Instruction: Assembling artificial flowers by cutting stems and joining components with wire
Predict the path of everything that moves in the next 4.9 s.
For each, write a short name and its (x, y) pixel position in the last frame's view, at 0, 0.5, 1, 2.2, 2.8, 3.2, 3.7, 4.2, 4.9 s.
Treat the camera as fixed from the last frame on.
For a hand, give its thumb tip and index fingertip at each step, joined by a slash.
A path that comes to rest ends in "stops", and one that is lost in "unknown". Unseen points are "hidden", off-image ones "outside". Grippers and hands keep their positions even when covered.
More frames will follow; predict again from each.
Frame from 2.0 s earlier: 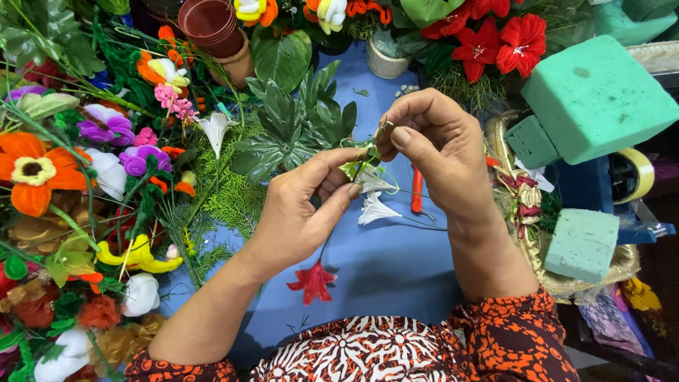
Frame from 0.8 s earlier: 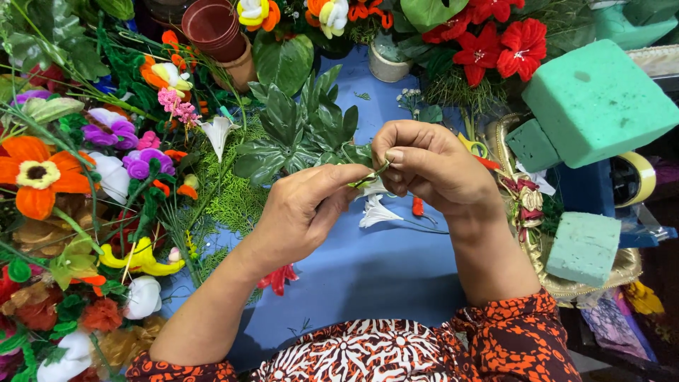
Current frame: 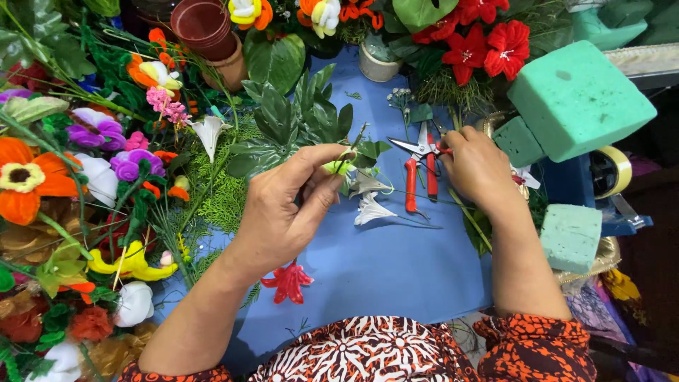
red artificial lily on wire stem: (287, 281) (286, 276) (289, 280) (285, 281) (303, 274) (302, 286) (298, 294) (299, 277) (279, 304)
light green sprig with white buds: (339, 164) (336, 163) (338, 162) (309, 145) (313, 140) (302, 142) (326, 157) (325, 150) (348, 178)
red-handled pruning shears: (420, 154) (419, 154) (472, 129) (476, 124) (408, 163) (381, 160) (398, 211) (422, 156) (428, 144)
left hand: (338, 181)/(347, 154) (335, 177)/(344, 151) (336, 177)/(342, 152) (305, 158)/(311, 133) (305, 148)/(315, 133) (282, 143)/(290, 129) (308, 161)/(315, 147) (322, 168)/(325, 153) (347, 184)/(358, 178)
right hand: (445, 157)/(447, 147) (447, 155)/(451, 152) (483, 152)/(483, 152) (486, 137)/(472, 146) (407, 185)/(405, 175) (384, 190)/(379, 174) (385, 256)/(331, 199) (415, 176)/(384, 156) (381, 159)/(384, 134)

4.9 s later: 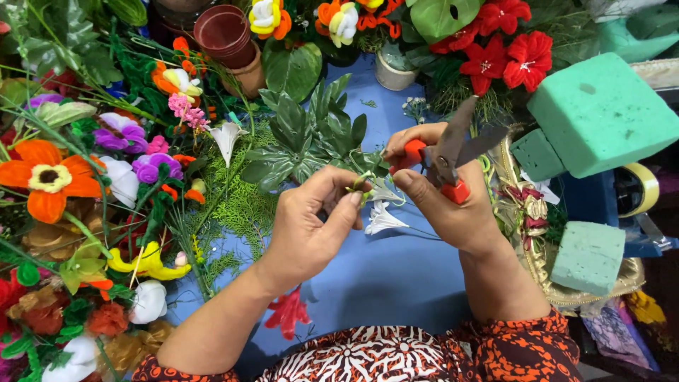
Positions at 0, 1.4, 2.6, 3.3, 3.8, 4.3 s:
red artificial lily on wire stem: (287, 311) (295, 294) (205, 234) (223, 232) (222, 234) (218, 229)
light green sprig with white buds: (360, 188) (384, 187) (322, 155) (325, 155) (323, 153) (320, 151)
red-handled pruning shears: (440, 162) (461, 150) (418, 182) (394, 191) (391, 187) (390, 186)
left hand: (359, 194)/(370, 188) (371, 199)/(388, 197) (321, 177)/(347, 172) (319, 166)/(339, 164) stops
right hand: (393, 170)/(398, 145) (401, 169)/(407, 153) (392, 202)/(373, 184) (376, 199)/(369, 206) (373, 198)/(376, 205) (373, 197)/(378, 206)

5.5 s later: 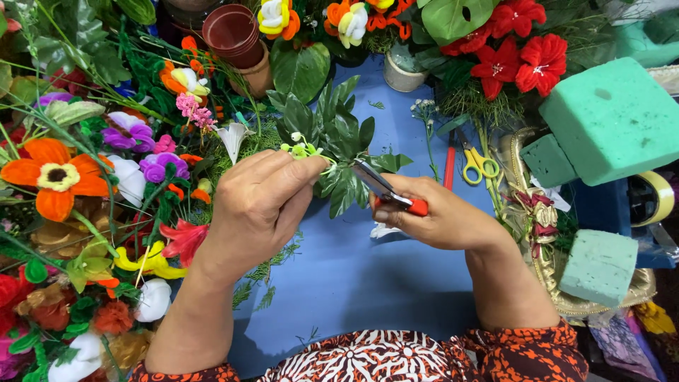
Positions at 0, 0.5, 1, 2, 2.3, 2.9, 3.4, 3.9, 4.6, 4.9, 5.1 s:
red artificial lily on wire stem: (185, 240) (139, 234) (142, 235) (253, 287) (262, 296) (279, 315) (280, 325) (297, 315) (223, 307) (199, 289) (199, 291)
light green sprig with white buds: (306, 152) (289, 165) (272, 146) (333, 174) (352, 182) (373, 195) (377, 195) (396, 199) (393, 252) (380, 301) (377, 323)
red-handled pruning shears: (390, 195) (379, 211) (435, 154) (427, 154) (434, 164) stops
left hand: (307, 172)/(332, 170) (289, 185)/(303, 179) (283, 173)/(296, 158) (321, 188)/(336, 170) (345, 196)/(351, 175) (369, 208)/(373, 185) (372, 211)/(376, 183) (383, 211)/(377, 196) (365, 271)/(368, 269) (351, 314)/(358, 311) (348, 330)/(360, 328)
right hand: (373, 210)/(375, 214) (357, 222)/(375, 218) (410, 166)/(417, 156) (404, 177)/(443, 138) (425, 145)/(433, 138) (388, 189)/(389, 186) (393, 182)/(391, 179) (413, 186)/(417, 177) (417, 264)/(422, 257) (407, 316)/(421, 316) (404, 338)/(419, 340)

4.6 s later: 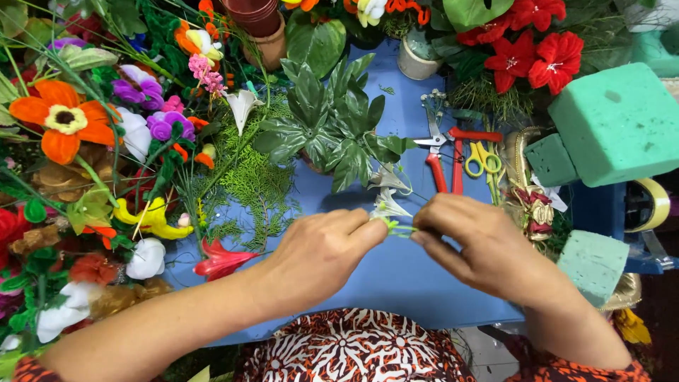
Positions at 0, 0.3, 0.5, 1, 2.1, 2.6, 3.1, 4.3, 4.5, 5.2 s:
red artificial lily on wire stem: (221, 260) (199, 240) (199, 241) (204, 242) (181, 234) (196, 238) (136, 261) (253, 167) (256, 169) (282, 165)
light green sprig with white buds: (393, 225) (376, 272) (372, 291) (378, 305) (383, 310) (401, 322) (461, 274) (436, 114) (433, 117) (422, 112)
left hand: (363, 241)/(366, 239) (345, 282)/(352, 279) (341, 295)/(352, 294) (334, 307)/(351, 309) (331, 305)/(347, 317) (349, 318)/(350, 326) (293, 299)/(303, 286) (338, 244)/(339, 246) (336, 245)/(342, 239) unknown
right hand: (414, 238)/(420, 232) (400, 285)/(413, 287) (396, 304)/(409, 308) (403, 322)/(411, 322) (403, 340)/(427, 336) (425, 351)/(441, 345) (470, 290)/(483, 296) (416, 139)/(424, 142) (422, 137)/(419, 134) (446, 139)/(442, 135)

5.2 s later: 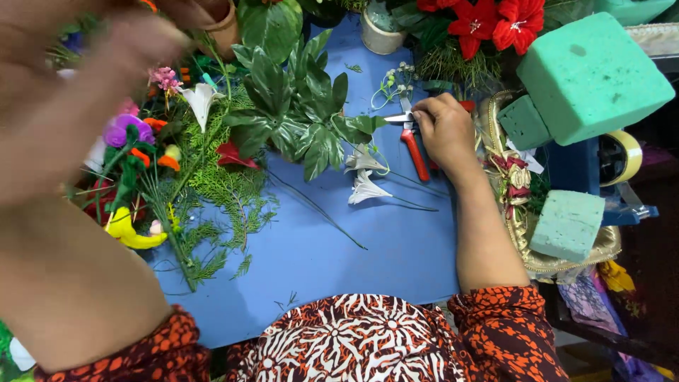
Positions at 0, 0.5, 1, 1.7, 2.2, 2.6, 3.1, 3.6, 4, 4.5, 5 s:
white artificial lily with bud sprig: (364, 160) (362, 161) (425, 78) (146, 31) (78, 25) (68, 18) (82, 15) outside outside outside outside
right hand: (418, 113)/(414, 110) (390, 180)/(391, 175) (436, 131)/(436, 127) (355, 98)/(330, 100) (360, 112)/(352, 104) (372, 111)/(365, 96) (367, 114)/(355, 98) (360, 143)/(348, 132) (343, 161)/(339, 160) (343, 159)/(330, 162) (351, 151)/(333, 144)

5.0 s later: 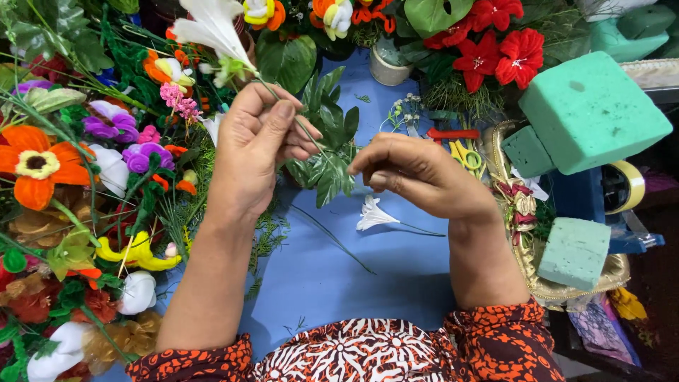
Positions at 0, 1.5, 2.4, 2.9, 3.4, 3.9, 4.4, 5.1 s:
red-handled pruning shears: (430, 135) (430, 135) (416, 145) (413, 145) (443, 151) (430, 171) (390, 197) (378, 183)
white artificial lily with bud sprig: (215, 29) (242, 33) (178, 20) (173, 20) (171, 25) (154, 23) (143, 23) (165, 42)
left hand: (291, 103)/(297, 107) (314, 111)/(319, 118) (279, 94)/(283, 99) (277, 94)/(280, 100) (267, 88)/(272, 94) (253, 88)/(262, 90) (253, 90)/(262, 92) (289, 106)/(294, 108)
right hand: (370, 178)/(353, 171) (370, 179)/(358, 183) (401, 187)/(436, 127) (411, 175)/(435, 140) (445, 178)/(466, 154) (423, 191)/(422, 176) (390, 222)/(390, 205) (374, 210)/(380, 202)

